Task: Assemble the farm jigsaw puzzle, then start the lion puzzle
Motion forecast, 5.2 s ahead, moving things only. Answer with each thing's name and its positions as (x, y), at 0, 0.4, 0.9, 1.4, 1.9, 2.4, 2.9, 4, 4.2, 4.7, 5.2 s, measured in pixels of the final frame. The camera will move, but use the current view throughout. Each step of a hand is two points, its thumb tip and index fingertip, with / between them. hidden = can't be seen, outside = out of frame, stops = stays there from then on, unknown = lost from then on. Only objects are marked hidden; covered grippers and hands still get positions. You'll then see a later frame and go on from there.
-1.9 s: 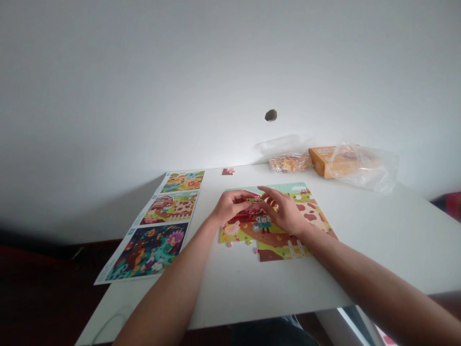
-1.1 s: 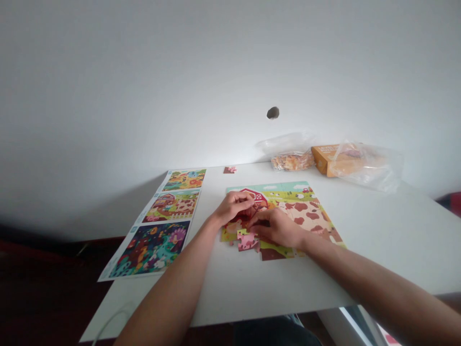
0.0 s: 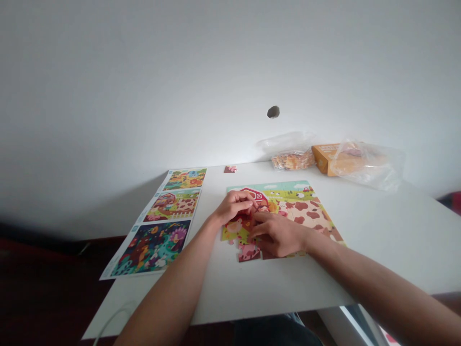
pink pig puzzle edge piece: (249, 253) (250, 253) (250, 253) (268, 255) stops
pink and brown puzzle corner piece: (230, 169) (230, 169) (230, 169) (230, 169) (230, 169) (230, 169) (230, 169) (225, 189) (244, 199) (252, 218) (253, 213)
farm jigsaw puzzle: (277, 216) (277, 216) (277, 216) (277, 216) (277, 216) (277, 216) (277, 216) (292, 216) stops
left hand: (254, 204)/(257, 208) (254, 205)/(257, 208) (255, 205)/(257, 208) (255, 205)/(257, 209) (256, 206)/(258, 209) (235, 189)/(235, 181) (241, 180)/(235, 168) (228, 191)/(226, 182) (244, 197)/(243, 194) (255, 211)/(256, 208) (250, 208)/(252, 206)
right hand: (260, 245)/(250, 244) (262, 246)/(254, 247) (261, 246)/(255, 247) (264, 242)/(251, 240) (258, 252)/(253, 249) (258, 252)/(244, 236) (261, 244)/(248, 235) (263, 239)/(249, 217) (263, 233)/(250, 213) (266, 213)/(260, 216) (260, 209)/(265, 217)

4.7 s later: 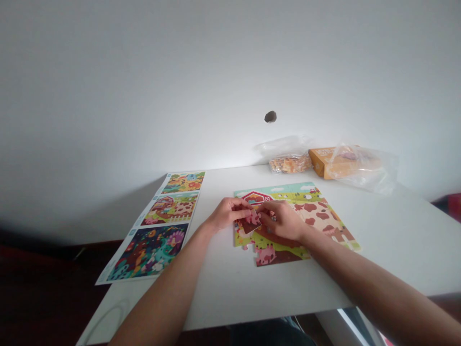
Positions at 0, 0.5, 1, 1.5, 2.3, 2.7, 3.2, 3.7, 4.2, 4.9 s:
pink and brown puzzle corner piece: (250, 221) (250, 216) (247, 240) (244, 251) (245, 258) stops
left hand: (253, 214)/(254, 211) (248, 211)/(250, 209) (247, 217)/(246, 219) (247, 214)/(246, 217) (248, 214)/(246, 217) (248, 215)/(246, 218) (247, 215)/(245, 218) (250, 215)/(249, 218) (288, 236)/(283, 209) (282, 216)/(274, 197)
right hand: (264, 216)/(258, 219) (258, 212)/(263, 220) (255, 236)/(249, 234) (253, 241)/(245, 242) (253, 252)/(248, 248) (251, 258)/(250, 251) (251, 253)/(248, 246) (266, 231)/(259, 232) (303, 222)/(297, 203) (289, 208)/(287, 193)

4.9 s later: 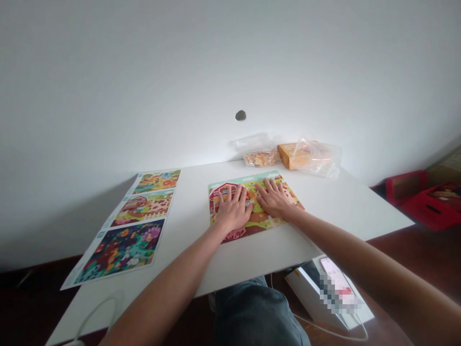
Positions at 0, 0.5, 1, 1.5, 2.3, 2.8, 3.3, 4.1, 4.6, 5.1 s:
empty clear plastic bag: (317, 158) (317, 158) (317, 158) (318, 157) (242, 194) (241, 192) (240, 191) (239, 189) (227, 178) (198, 179)
orange puzzle box: (300, 155) (300, 155) (300, 155) (300, 155) (300, 155) (304, 153) (301, 155) (298, 155) (296, 151) (234, 169)
left hand: (252, 205)/(246, 189) (245, 209)/(245, 194) (239, 202)/(237, 192) (239, 201)/(234, 190) (231, 188)/(233, 185) unknown
right hand: (258, 197)/(257, 185) (252, 194)/(251, 182) (266, 190)/(260, 185) (313, 169)/(322, 164) (274, 183)/(275, 170) (307, 155)/(306, 159) (300, 156)/(311, 156) (290, 155)/(302, 153) (293, 156)/(307, 153) (233, 200)/(242, 175)

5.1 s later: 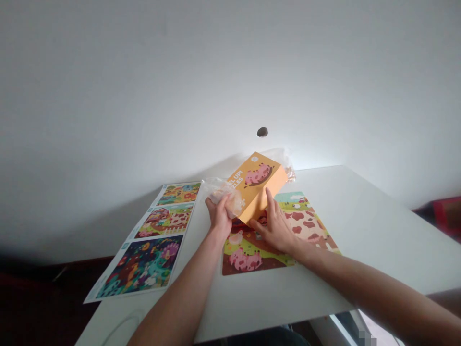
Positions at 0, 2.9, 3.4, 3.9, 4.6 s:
farm jigsaw puzzle: (274, 229) (331, 186) stops
empty clear plastic bag: (220, 194) (204, 195) (201, 195) (198, 195) (188, 196)
orange puzzle box: (255, 185) (243, 181) (240, 180) (238, 178) (227, 173)
left hand: (230, 194)/(219, 194) (215, 193)/(217, 187) unknown
right hand: (254, 220)/(264, 193) (313, 187)/(319, 176) (317, 185)/(320, 178) (305, 190)/(306, 180) (247, 197)/(245, 187)

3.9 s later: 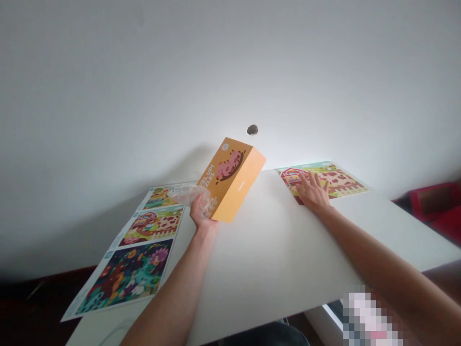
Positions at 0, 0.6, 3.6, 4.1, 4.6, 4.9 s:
empty clear plastic bag: (189, 196) (178, 198) (324, 156) (331, 158) (332, 162) (332, 164)
orange puzzle box: (230, 177) (220, 172) hidden (251, 195) stops
left hand: (202, 193)/(207, 186) (189, 195)/(200, 182) unknown
right hand: (297, 186)/(297, 177) (240, 196)/(237, 186) (322, 180)/(338, 160) (316, 174)/(314, 161) unknown

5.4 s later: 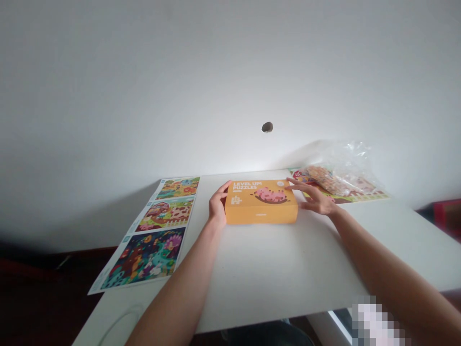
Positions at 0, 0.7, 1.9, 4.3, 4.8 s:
orange puzzle box: (261, 201) (270, 214) (264, 205) hidden (252, 203)
bunch of lion puzzle pieces: hidden (263, 208) (263, 208) (252, 194) (259, 173)
left hand: (228, 192)/(232, 182) (240, 188)/(240, 192) (230, 185)/(234, 191) unknown
right hand: (297, 208)/(287, 188) (294, 183)/(298, 194) (294, 186)/(292, 179) (253, 192)/(252, 189) (262, 172)/(260, 170)

